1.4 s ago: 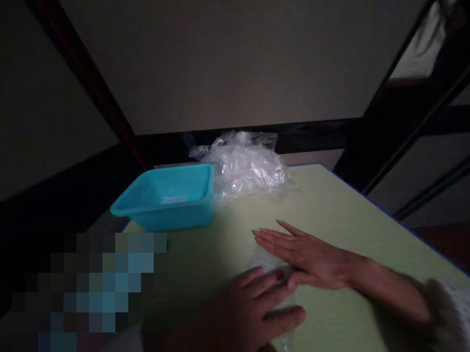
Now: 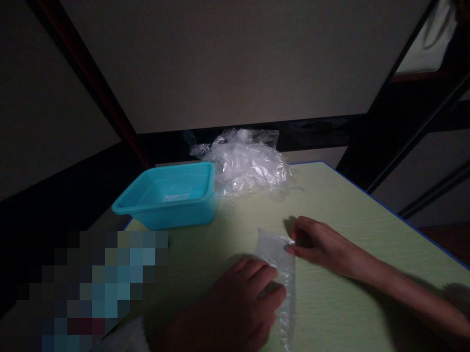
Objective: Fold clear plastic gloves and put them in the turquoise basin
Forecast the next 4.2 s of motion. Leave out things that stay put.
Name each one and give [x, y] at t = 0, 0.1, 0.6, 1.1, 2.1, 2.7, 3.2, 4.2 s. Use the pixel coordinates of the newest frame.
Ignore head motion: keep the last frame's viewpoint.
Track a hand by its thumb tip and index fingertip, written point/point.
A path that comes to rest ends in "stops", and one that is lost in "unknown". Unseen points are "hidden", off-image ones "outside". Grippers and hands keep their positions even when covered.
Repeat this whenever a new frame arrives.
folded clear plastic glove: [278, 276] [278, 276] [276, 269] [277, 258] [277, 253] [275, 250] [274, 249] [280, 264]
left hand: [270, 318]/[283, 301] [271, 318]/[284, 299] [249, 255]/[251, 230] [262, 236]/[257, 213] [259, 229]/[259, 231] [260, 243]/[260, 218] [259, 246]/[260, 217] [261, 247]/[261, 258]
right hand: [288, 246]/[295, 242] [289, 247]/[295, 242] [282, 234]/[292, 228] [283, 223]/[292, 219] [285, 246]/[295, 239] [285, 247]/[296, 238] [287, 249]/[298, 241] [294, 246]/[287, 248]

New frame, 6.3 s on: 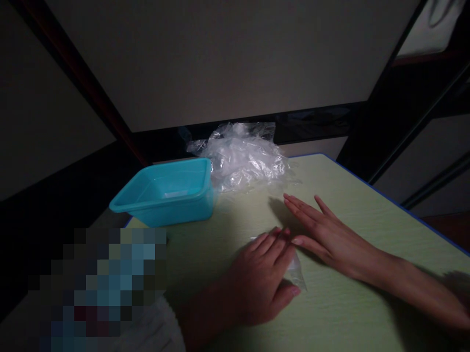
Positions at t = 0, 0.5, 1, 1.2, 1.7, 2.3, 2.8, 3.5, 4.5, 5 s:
folded clear plastic glove: [282, 262] [282, 259] [278, 255] [278, 254] [279, 257] [279, 240] [275, 236] [274, 231] [274, 228] [276, 225]
left hand: [301, 293]/[299, 247] [303, 302]/[311, 261] [264, 246]/[268, 232] [266, 255]/[267, 233] [269, 261]/[269, 235] [267, 241]/[261, 218] [263, 235]/[256, 210] [268, 240]/[272, 222] [268, 239]/[262, 203] [264, 234]/[256, 200]
right hand: [289, 240]/[279, 200] [288, 240]/[278, 202] [288, 227]/[289, 226] [284, 244]/[285, 232] [287, 246]/[288, 238] [285, 223]/[303, 221] [281, 237]/[275, 230] [283, 236]/[269, 221] [284, 235]/[270, 216] [287, 227]/[273, 209]

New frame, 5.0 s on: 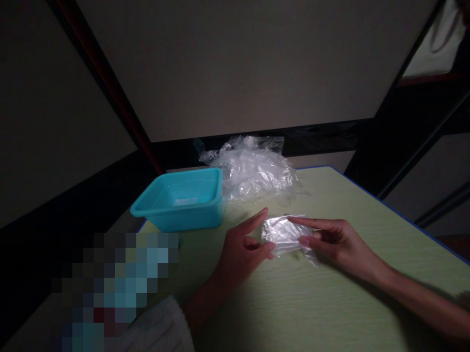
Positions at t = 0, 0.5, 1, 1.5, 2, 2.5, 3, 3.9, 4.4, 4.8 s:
folded clear plastic glove: [286, 237] [287, 234] [283, 225] [301, 193] [247, 166] [240, 164] [232, 159] [218, 170] [223, 187] [226, 201]
turquoise plastic basin: [182, 199] [182, 199] [181, 197] [207, 198] [223, 211] [224, 209] [220, 208] [220, 208] [221, 211] [217, 221]
left hand: [275, 245]/[266, 210] [225, 213]/[229, 197] [209, 207]/[214, 203] [239, 229]/[249, 228] [259, 239]/[267, 238] [263, 237]/[269, 228] [237, 182]/[237, 183] [224, 183]/[221, 188] [231, 197]/[219, 200] unknown
right hand: [298, 240]/[283, 221] [299, 239]/[285, 219] [297, 234]/[286, 219] [317, 206]/[310, 192] [277, 191]/[270, 176] [271, 194]/[264, 176] [264, 198]/[255, 177] [269, 190]/[280, 178] [257, 212]/[270, 214] [259, 219]/[268, 223]

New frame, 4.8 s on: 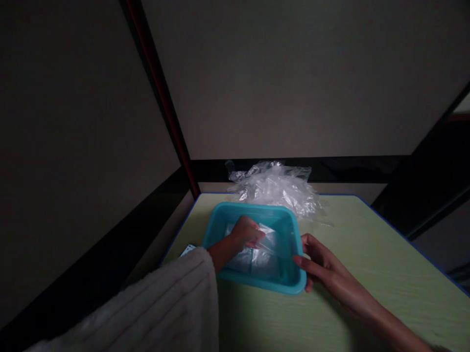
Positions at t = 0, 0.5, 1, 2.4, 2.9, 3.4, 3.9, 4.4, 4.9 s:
folded clear plastic glove: [262, 232] [258, 236] [259, 236] [230, 223] stops
turquoise plastic basin: [254, 248] [254, 248] [255, 248] [252, 249] [252, 249] [252, 249] [251, 247] [221, 221] [215, 218]
right hand: [291, 254]/[297, 256] [291, 255]/[298, 257] [291, 254]/[297, 257] [291, 255]/[296, 257] [290, 256]/[297, 258] [290, 256]/[293, 257] [288, 255]/[294, 255] [246, 224]/[259, 223] [238, 219]/[250, 218]

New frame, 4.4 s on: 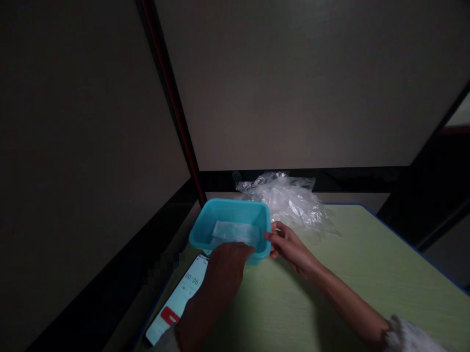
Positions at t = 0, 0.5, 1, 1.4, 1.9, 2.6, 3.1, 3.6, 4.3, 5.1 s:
loose clear plastic glove: hidden hidden hidden hidden [287, 214] [319, 218] [345, 244] [327, 269] [327, 290] [319, 284]
left hand: [241, 256]/[255, 253] [234, 249]/[247, 245] [247, 247]/[256, 237] [287, 263]/[301, 259] [289, 253]/[287, 235] [298, 258]/[288, 233] [298, 253]/[291, 230] [275, 218]/[278, 214] [303, 290]/[283, 252] [286, 269]/[275, 246]
right hand: [259, 234]/[270, 233] [250, 229]/[261, 228] [264, 224]/[266, 230] [285, 235]/[280, 224] [292, 254]/[285, 233] [351, 225]/[353, 207] [394, 247]/[374, 235] [368, 241]/[348, 234] [331, 269]/[321, 251] [343, 270]/[334, 254]

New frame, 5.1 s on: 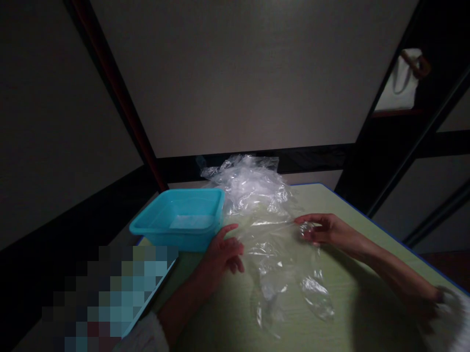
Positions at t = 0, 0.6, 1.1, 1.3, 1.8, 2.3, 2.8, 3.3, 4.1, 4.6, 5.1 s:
loose clear plastic glove: [281, 257] [287, 260] [288, 259] [286, 262] [287, 264] [292, 280] [292, 278] [290, 278] [292, 280] stops
left hand: [246, 246]/[238, 227] [248, 263]/[257, 254] [265, 295]/[271, 302] [263, 274]/[270, 284] [277, 318]/[284, 314] [266, 298]/[267, 282] [271, 307]/[273, 297] [241, 258]/[248, 261] [271, 345]/[277, 278] outside/[277, 280] [268, 272]/[261, 245]
right hand: [303, 239]/[295, 225] [302, 233]/[299, 223] [302, 229]/[301, 219] [290, 270]/[284, 252] [299, 277]/[302, 276] [283, 276]/[279, 275] [288, 288]/[282, 288] [292, 321]/[264, 295] [284, 272]/[268, 237] unknown

